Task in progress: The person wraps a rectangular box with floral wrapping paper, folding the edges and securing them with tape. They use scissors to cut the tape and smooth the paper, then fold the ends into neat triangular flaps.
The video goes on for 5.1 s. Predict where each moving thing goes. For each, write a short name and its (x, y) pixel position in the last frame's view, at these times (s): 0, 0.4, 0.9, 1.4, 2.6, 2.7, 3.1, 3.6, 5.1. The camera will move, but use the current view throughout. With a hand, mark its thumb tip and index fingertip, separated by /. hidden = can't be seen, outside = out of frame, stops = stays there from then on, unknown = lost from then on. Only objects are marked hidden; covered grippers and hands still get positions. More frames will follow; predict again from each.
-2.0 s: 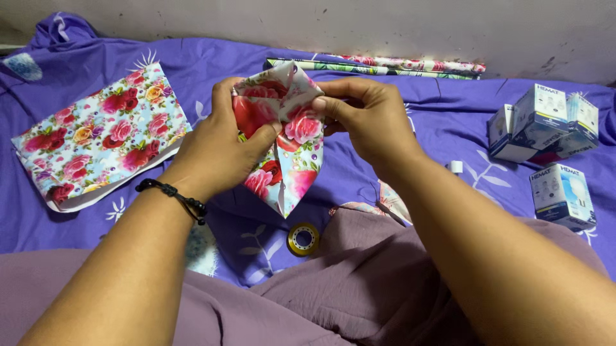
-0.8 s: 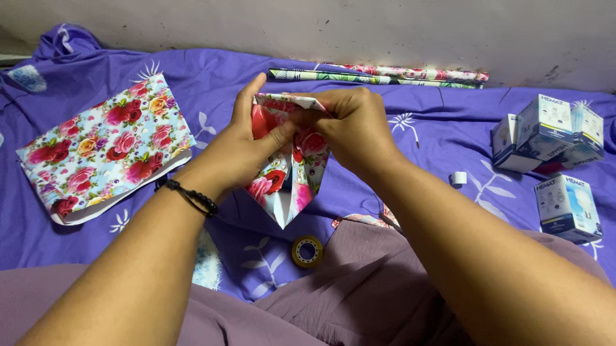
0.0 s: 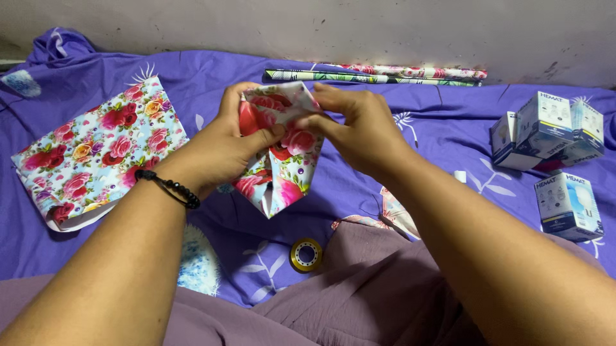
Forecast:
box wrapped in floral paper: (277, 146) (283, 150) (289, 157) (286, 150) (269, 141) (268, 143) (258, 143) (259, 129) (246, 109)
left hand: (284, 129)/(263, 91) (289, 132)/(272, 91) (288, 140)/(275, 92) (289, 133)/(270, 93) (268, 124)/(266, 78) (275, 125)/(273, 81) (266, 117)/(265, 67) (229, 146)/(226, 127) (237, 152)/(212, 116)
right hand: (309, 123)/(297, 110) (291, 104)/(277, 86) (285, 95)/(284, 85) (306, 110)/(298, 89) (309, 131)/(279, 91) (307, 135)/(280, 79) (275, 161)/(257, 91) (291, 190)/(256, 92) (254, 175)/(225, 131)

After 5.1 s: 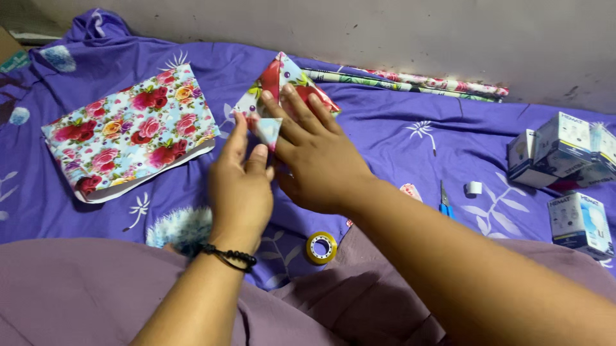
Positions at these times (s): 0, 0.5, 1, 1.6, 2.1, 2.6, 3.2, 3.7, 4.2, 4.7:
box wrapped in floral paper: (281, 106) (284, 101) (308, 112) (307, 126) (304, 124) (313, 121) (302, 106) (345, 118) (318, 146) (337, 154)
left hand: (266, 146)/(245, 109) (274, 136)/(265, 112) (293, 139)/(286, 125) (304, 138)/(299, 121) (307, 128)/(294, 113) (317, 114)/(299, 104) (287, 145)/(287, 140) (304, 186)/(286, 152) (310, 223)/(276, 158) (334, 208)/(292, 123)
right hand: (282, 170)/(259, 125) (301, 126)/(291, 113) (332, 104)/(337, 76) (321, 116)/(318, 88) (315, 128)/(320, 91) (304, 148)/(338, 95) (338, 163)/(354, 130) (340, 185)/(342, 183) (341, 218)/(341, 194) (373, 169)/(399, 101)

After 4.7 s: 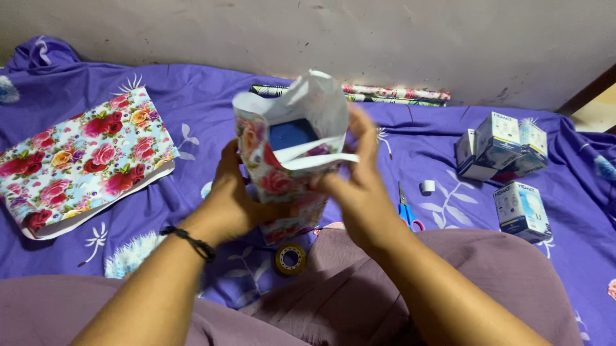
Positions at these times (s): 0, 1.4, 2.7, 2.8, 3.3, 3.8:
box wrapped in floral paper: (291, 161) (292, 168) (290, 166) (292, 169) (298, 170) (302, 166)
left hand: (294, 213)/(248, 134) (287, 217)/(249, 139) (290, 146)/(253, 91) (298, 158)/(279, 115) (267, 144)/(265, 137) (261, 135)/(259, 132)
right hand: (320, 173)/(340, 109) (302, 180)/(323, 131) (298, 163)/(300, 151) (302, 165)/(303, 155) (314, 159)/(352, 114) (333, 134)/(337, 129)

